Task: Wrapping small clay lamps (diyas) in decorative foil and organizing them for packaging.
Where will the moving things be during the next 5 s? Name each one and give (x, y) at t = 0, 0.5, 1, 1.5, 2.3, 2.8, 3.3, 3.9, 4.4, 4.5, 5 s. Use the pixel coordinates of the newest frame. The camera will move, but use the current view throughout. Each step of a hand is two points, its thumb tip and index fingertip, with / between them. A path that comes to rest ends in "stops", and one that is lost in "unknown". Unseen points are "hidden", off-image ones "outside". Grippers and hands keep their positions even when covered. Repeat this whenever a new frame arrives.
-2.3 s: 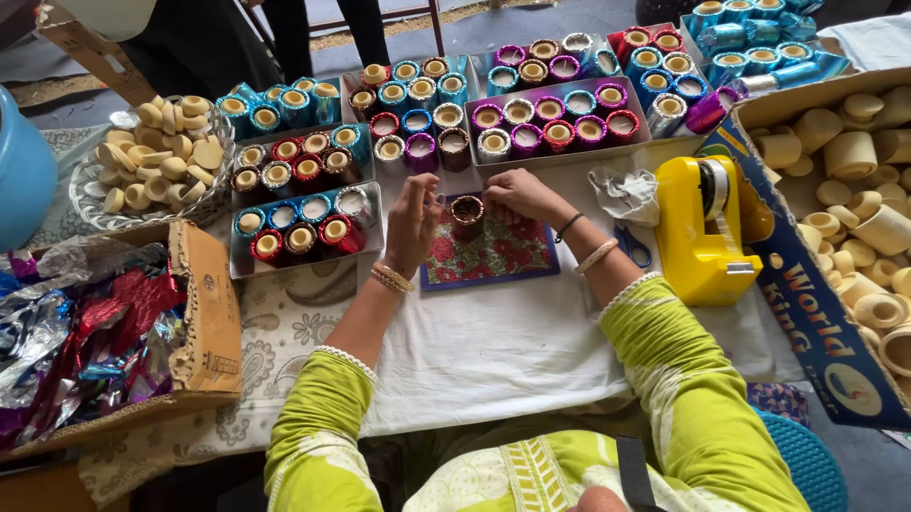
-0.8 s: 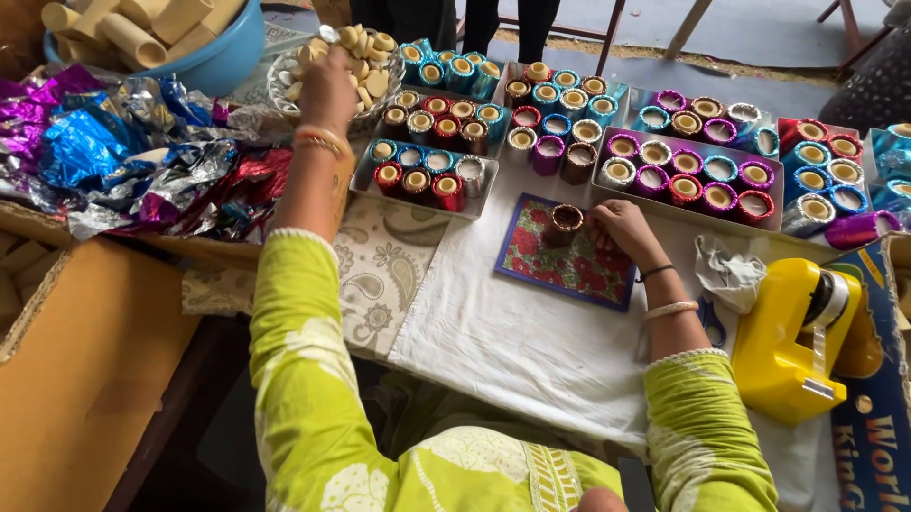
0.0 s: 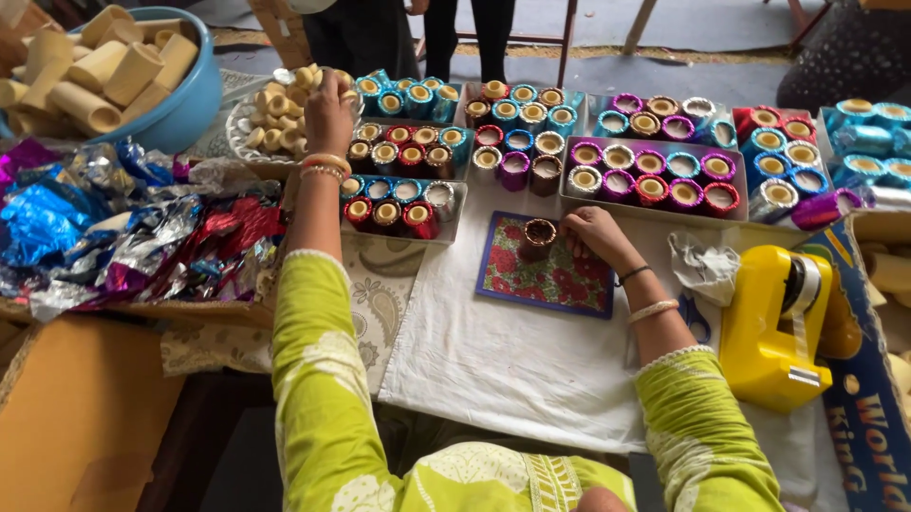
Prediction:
small beige clay lamp: (347, 94) (525, 189) (544, 225) (551, 229) (550, 221) hidden hidden hidden hidden hidden hidden
small beige clay lamp: hidden hidden hidden hidden hidden hidden hidden hidden (482, 137) (518, 172) (543, 205)
left hand: (350, 95)/(344, 86) (522, 189)/(527, 182) (537, 237)/(544, 217) (547, 230)/(560, 221) (540, 217)/(554, 201) (362, 101)/(370, 73) (337, 104)/(338, 108) (352, 116)/(335, 110) (482, 144)/(481, 140) (521, 183)/(519, 162) (545, 219)/(548, 175)
right hand: (565, 217)/(565, 234) (568, 216)/(566, 234) (566, 214)/(564, 231) (568, 214)/(565, 231) (568, 213)/(568, 229) (562, 215)/(561, 231) (566, 217)/(563, 234) (566, 217)/(562, 233) (568, 214)/(566, 231) (566, 216)/(567, 232) (678, 265)/(684, 239)

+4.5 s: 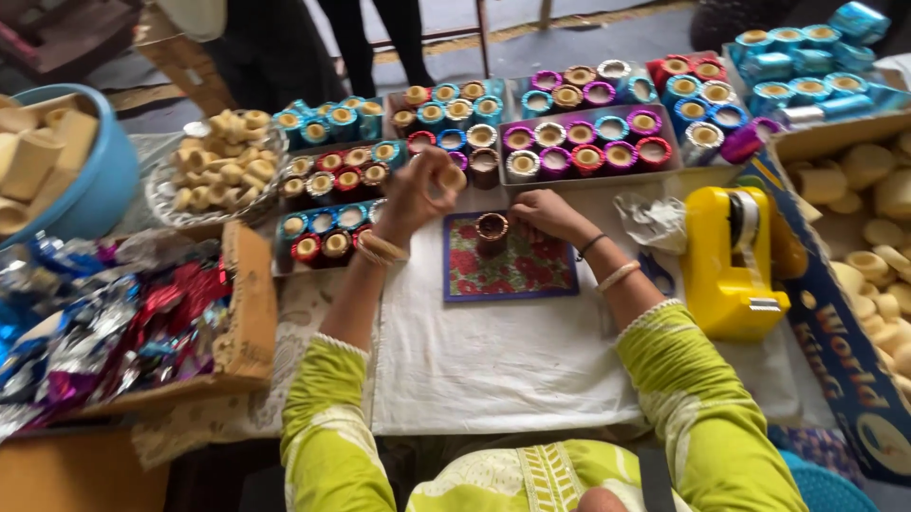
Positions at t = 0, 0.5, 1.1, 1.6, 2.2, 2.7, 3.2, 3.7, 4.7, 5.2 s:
small beige clay lamp: (450, 178) (482, 204) (479, 198) (480, 199) (486, 223) stops
crumpled white cloth: (652, 222) (644, 230) (496, 216) (517, 205) (619, 245) (627, 233) stops
left hand: (456, 187)/(449, 168) (489, 217)/(479, 174) (499, 223)/(482, 173) (501, 212)/(477, 170) (484, 239)/(487, 200) (484, 239)/(486, 228) (480, 241)/(486, 234) (479, 245)/(484, 237) (486, 236)/(490, 206) (480, 246)/(483, 235)
right hand: (511, 207)/(516, 221) (626, 228)/(627, 201) (503, 213)/(500, 205) (515, 205)/(509, 190) (516, 197)/(524, 193) (492, 223)/(495, 209) (488, 225)/(493, 209) (485, 223)/(492, 210) (504, 207)/(501, 206) (501, 245)/(491, 234)

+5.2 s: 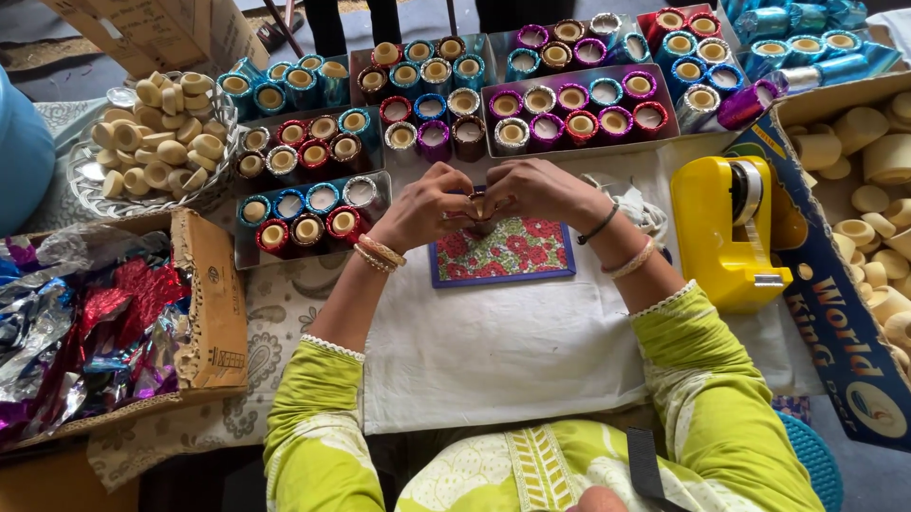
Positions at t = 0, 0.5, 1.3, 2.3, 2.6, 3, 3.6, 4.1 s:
brown foil-wrapped cylinder: (481, 219) (481, 219) (483, 220) (448, 171) (447, 167) (449, 170) (418, 162) (412, 163)
small beige clay lamp: (480, 208) (481, 209) (482, 210) (445, 163) (443, 160) (446, 163) (417, 157) (411, 158)
left hand: (471, 225)/(475, 213) (465, 227)/(468, 208) (470, 219)/(467, 203) (465, 190)/(440, 131) (464, 179)/(434, 127) (465, 181)/(435, 129) (428, 179)/(411, 128) (422, 181)/(404, 130)
right hand: (494, 224)/(484, 212) (491, 204)/(485, 197) (481, 194)/(483, 184) (488, 178)/(477, 176) (464, 204)/(460, 163) (461, 205)/(461, 166) (473, 201)/(481, 192) (473, 201)/(480, 190)

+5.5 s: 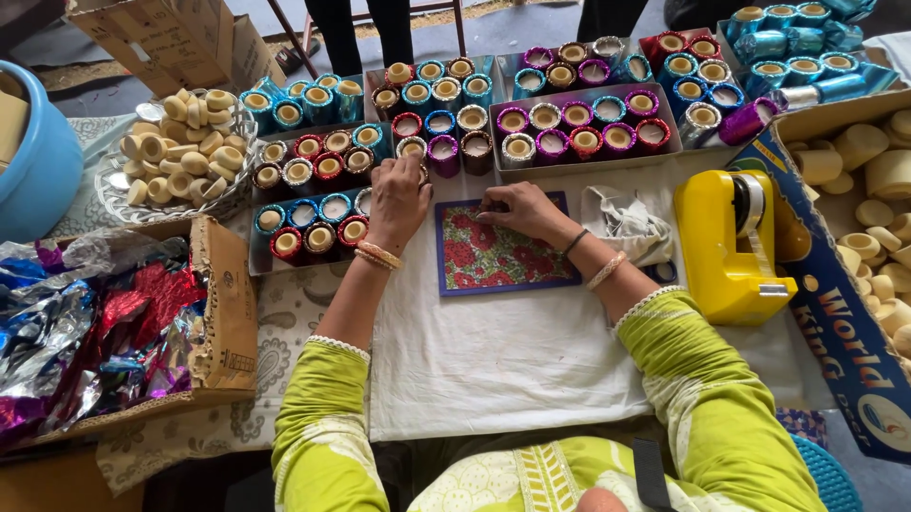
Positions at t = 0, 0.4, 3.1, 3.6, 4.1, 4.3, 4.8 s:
right hand: (479, 218)/(486, 207) (480, 216)/(487, 205) (470, 220)/(480, 208) (466, 220)/(475, 206) (487, 200)/(490, 194) (558, 123)/(563, 123) (575, 162)/(593, 152)

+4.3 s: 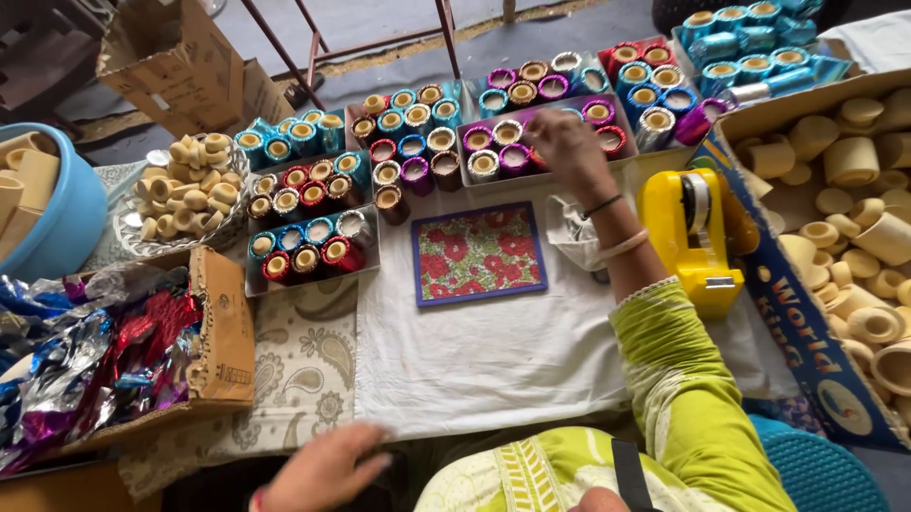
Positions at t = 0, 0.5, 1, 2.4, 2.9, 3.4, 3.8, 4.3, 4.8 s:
left hand: (384, 457)/(391, 431) (462, 163)/(461, 150) (469, 123)/(473, 116) (489, 184)/(480, 154) (492, 178)/(489, 156) (479, 177)/(478, 153) (491, 184)/(487, 158) stops
right hand: (524, 139)/(530, 138) (550, 173)/(567, 162) (549, 184)/(568, 170) (517, 177)/(529, 159) (496, 186)/(500, 158) (498, 187)/(504, 150) stops

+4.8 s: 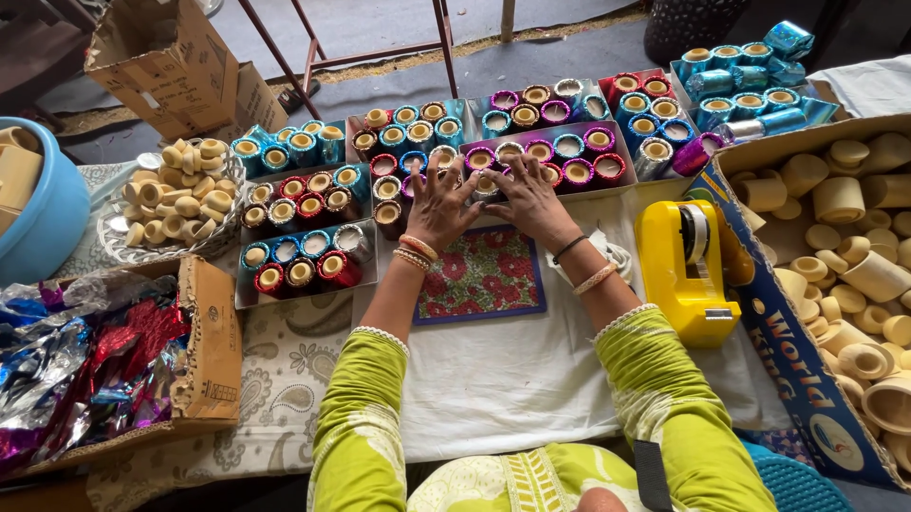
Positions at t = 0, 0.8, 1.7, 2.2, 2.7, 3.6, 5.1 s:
left hand: (480, 206)/(474, 175) (480, 252)/(470, 209) (493, 305)/(490, 259) (452, 268)/(450, 249) (391, 242)/(376, 225) (388, 241)/(352, 218) (381, 245)/(346, 206)

